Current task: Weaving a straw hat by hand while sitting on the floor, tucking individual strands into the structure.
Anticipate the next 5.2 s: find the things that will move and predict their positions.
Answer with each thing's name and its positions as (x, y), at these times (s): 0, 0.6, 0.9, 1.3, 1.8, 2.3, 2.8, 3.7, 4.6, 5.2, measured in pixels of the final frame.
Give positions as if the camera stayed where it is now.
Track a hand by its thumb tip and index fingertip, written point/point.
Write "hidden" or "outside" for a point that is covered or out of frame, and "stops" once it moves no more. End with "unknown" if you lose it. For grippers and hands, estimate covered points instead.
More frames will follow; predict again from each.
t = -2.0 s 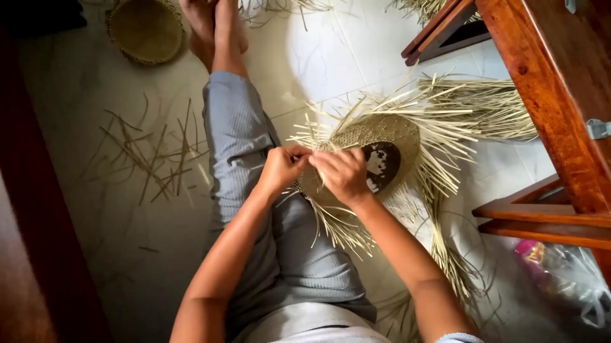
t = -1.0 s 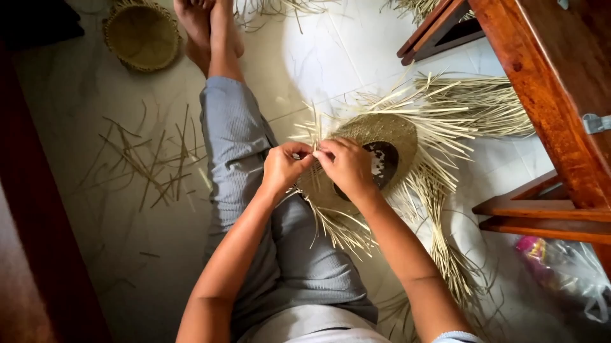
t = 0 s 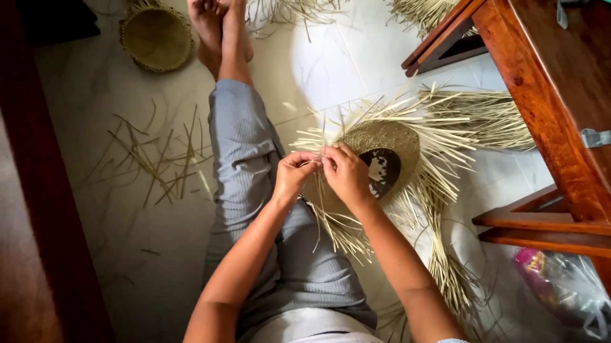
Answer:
left hand: (322, 165)/(319, 158) (322, 174)/(322, 172) (319, 173)/(324, 171) (308, 164)/(312, 165) (310, 166)/(310, 166) (312, 164)/(310, 164) (309, 163)/(311, 164) (310, 162)/(312, 160) (316, 163)/(314, 161) (319, 160)/(317, 161)
right hand: (326, 159)/(324, 153) (301, 188)/(304, 193) (301, 186)/(302, 191) (314, 183)/(318, 178) (328, 165)/(334, 164) (351, 159)/(356, 163) (319, 162)/(319, 163) (316, 156)/(321, 156) (322, 154)/(325, 150) (334, 176)/(327, 177)

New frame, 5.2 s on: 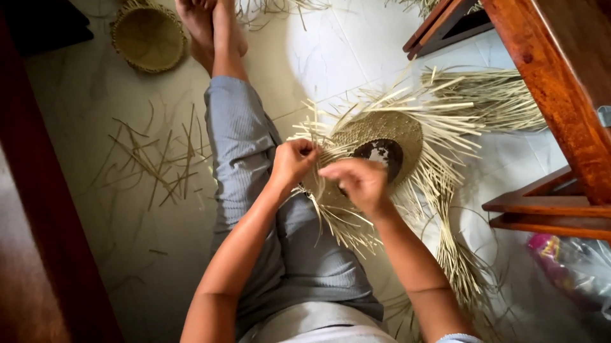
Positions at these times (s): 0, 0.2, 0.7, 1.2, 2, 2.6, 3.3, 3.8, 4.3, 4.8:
partly woven straw hat: (368, 163) (368, 162) (371, 164) (380, 167) (373, 165) (369, 164) stops
left hand: (319, 153)/(316, 155) (318, 158)/(321, 154) (318, 159)/(319, 155) (323, 166)/(329, 166) (306, 157)/(308, 158) (311, 156)/(310, 156) (308, 155)/(310, 155) (310, 158)/(312, 153) (312, 155)/(313, 153) (316, 152)/(314, 149)
right hand: (331, 170)/(325, 171) (324, 154)/(321, 150) (328, 162)/(327, 158) (303, 182)/(303, 185) (313, 171)/(320, 171) (331, 150)/(337, 147) (314, 151)/(319, 147) (318, 142)/(320, 138) (322, 144)/(322, 145) (323, 146)/(323, 142)

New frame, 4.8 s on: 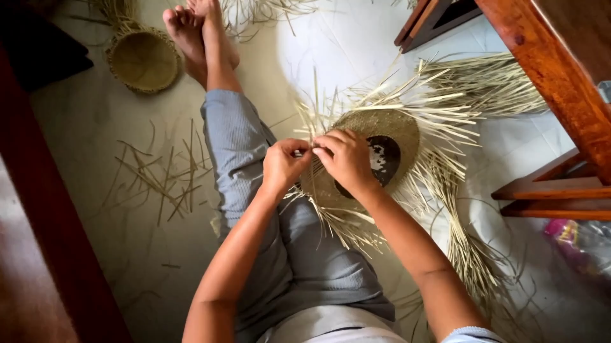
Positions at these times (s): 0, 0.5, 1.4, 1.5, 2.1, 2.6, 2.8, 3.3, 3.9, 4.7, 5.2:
left hand: (310, 154)/(309, 151) (311, 155)/(311, 156) (314, 152)/(305, 154) (310, 156)/(303, 157) (321, 162)/(321, 153) (320, 160)/(313, 159) (317, 158)/(316, 157) (304, 155)/(306, 153) (302, 157)/(304, 156) stops
right hand: (316, 147)/(316, 143) (321, 172)/(321, 174) (302, 181)/(301, 181) (303, 181)/(302, 182) (307, 182)/(309, 187) (301, 177)/(303, 183) (300, 177)/(303, 186) (311, 171)/(314, 169) (315, 159)/(319, 160) (311, 151)/(317, 150) (314, 148)/(321, 148)

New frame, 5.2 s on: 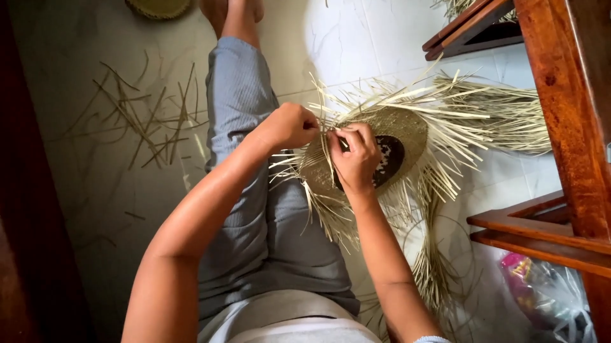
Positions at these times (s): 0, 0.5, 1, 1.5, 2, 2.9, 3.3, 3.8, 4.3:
left hand: (313, 133)/(314, 133) (315, 135)/(313, 135) (311, 135)/(313, 137) (316, 134)/(317, 132) (318, 135)/(321, 130) (324, 131)/(322, 131) (327, 132)/(321, 133) (330, 130)/(321, 128) (316, 146)/(321, 136)
right hand: (329, 132)/(337, 134) (327, 148)/(329, 135) (324, 128)/(327, 129) (325, 137)/(319, 138) (326, 129)/(329, 124) (336, 139)/(336, 139) (348, 156)/(348, 155) (359, 155)/(365, 150) (380, 180)/(396, 178)

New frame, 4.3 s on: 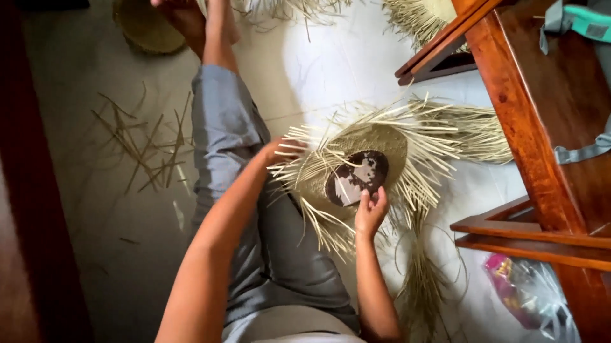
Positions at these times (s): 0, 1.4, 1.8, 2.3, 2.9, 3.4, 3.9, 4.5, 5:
partly woven straw hat: (353, 174) (356, 173) (347, 174) (337, 176) (333, 176) (333, 178) (335, 178) (339, 178) (341, 176)
left hand: (301, 164)/(304, 154) (282, 136)/(282, 119) (261, 161)/(262, 156) (289, 176)/(286, 173) (288, 178)/(286, 175) (287, 180)/(289, 176) (289, 176)/(289, 173) (294, 169)/(293, 165) (292, 164)/(288, 171)
right hand: (362, 191)/(376, 189) (361, 200)/(368, 202) (328, 218)/(324, 216) (296, 173)/(294, 163) (299, 176)/(292, 168) (290, 174)/(289, 170) (293, 168)/(292, 171) (296, 168)/(287, 163) (288, 179)/(283, 180)

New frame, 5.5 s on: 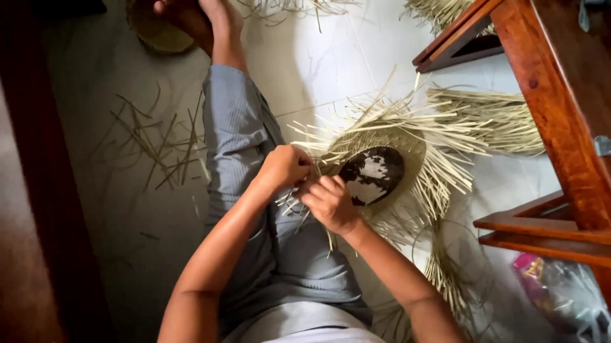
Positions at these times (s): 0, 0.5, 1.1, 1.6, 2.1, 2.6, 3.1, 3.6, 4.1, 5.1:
left hand: (312, 171)/(311, 166) (305, 167)/(305, 165) (306, 166)/(306, 166) (307, 168)/(309, 167) (308, 167)/(309, 163) (309, 162)/(309, 162) stops
right hand: (304, 193)/(305, 198) (317, 171)/(317, 170) (340, 154)/(344, 154) (315, 161)/(314, 152) (316, 157)/(314, 156) (319, 161)/(317, 164) (323, 155)/(320, 148) (320, 164)/(317, 169) (318, 146)/(327, 149) (310, 184)/(312, 189)

